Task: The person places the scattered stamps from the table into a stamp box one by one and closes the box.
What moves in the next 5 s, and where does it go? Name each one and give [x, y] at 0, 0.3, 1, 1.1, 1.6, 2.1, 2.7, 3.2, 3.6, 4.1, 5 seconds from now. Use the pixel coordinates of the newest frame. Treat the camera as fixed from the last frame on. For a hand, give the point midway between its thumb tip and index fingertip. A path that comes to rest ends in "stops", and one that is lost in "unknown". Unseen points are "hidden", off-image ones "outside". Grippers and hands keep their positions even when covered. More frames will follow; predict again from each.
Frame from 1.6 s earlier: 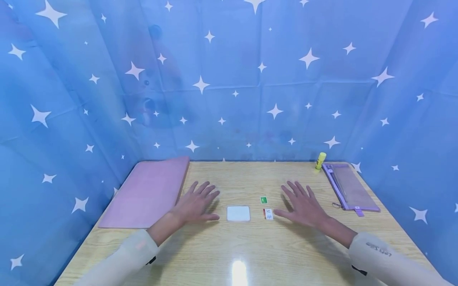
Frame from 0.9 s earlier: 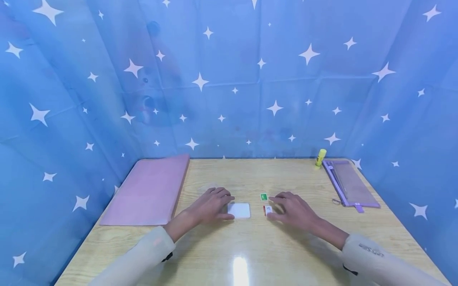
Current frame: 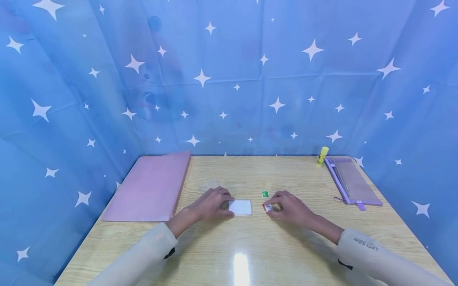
red and white stamp: [268, 208] [268, 208] [267, 208] [267, 208] [267, 207] [267, 205] [263, 201] [251, 199] [244, 201] [240, 203] [234, 206]
right hand: [272, 210] [272, 210] [271, 210] [271, 210] [271, 209] [273, 204] [268, 200] [256, 198] [249, 200] [244, 202] [242, 206]

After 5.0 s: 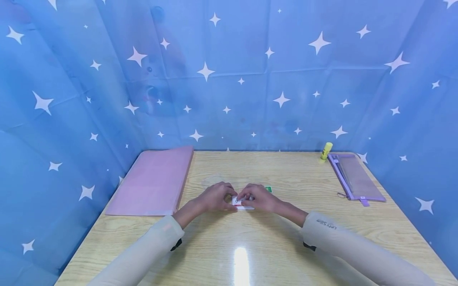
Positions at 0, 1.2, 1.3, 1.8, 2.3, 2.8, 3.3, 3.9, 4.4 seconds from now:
right hand: [245, 202] [247, 200] [248, 198] [261, 193] [275, 187] [277, 188] [275, 190] stops

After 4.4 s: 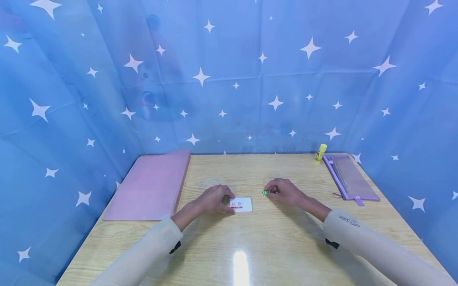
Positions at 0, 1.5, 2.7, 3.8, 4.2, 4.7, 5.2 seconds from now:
green stamp: [266, 192] [267, 192] [260, 193] [247, 200] stops
right hand: [272, 193] [273, 190] [267, 191] [254, 199] stops

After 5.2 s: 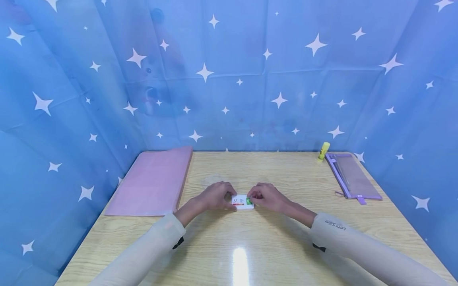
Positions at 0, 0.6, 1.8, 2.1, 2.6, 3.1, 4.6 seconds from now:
left hand: [242, 203] [242, 203] [242, 204] [242, 204] [242, 204] [242, 200] [215, 187]
right hand: [255, 200] [256, 200] [256, 201] [256, 201] [257, 196] [254, 191] [237, 183]

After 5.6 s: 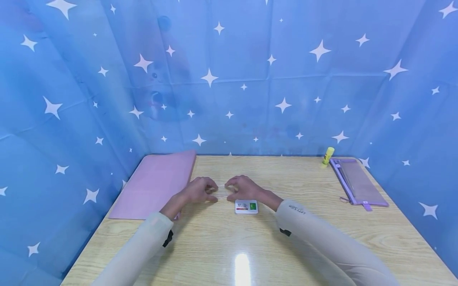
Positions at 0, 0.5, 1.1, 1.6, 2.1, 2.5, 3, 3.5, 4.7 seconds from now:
clear plastic box lid: [222, 191] [222, 191] [230, 187] [240, 190] [244, 198] [245, 202] [245, 204] stops
left hand: [223, 195] [223, 194] [231, 189] [240, 192] [244, 199] [244, 204] [244, 207] stops
right hand: [231, 193] [232, 192] [241, 188] [251, 192] [256, 198] [256, 203] [256, 207] stops

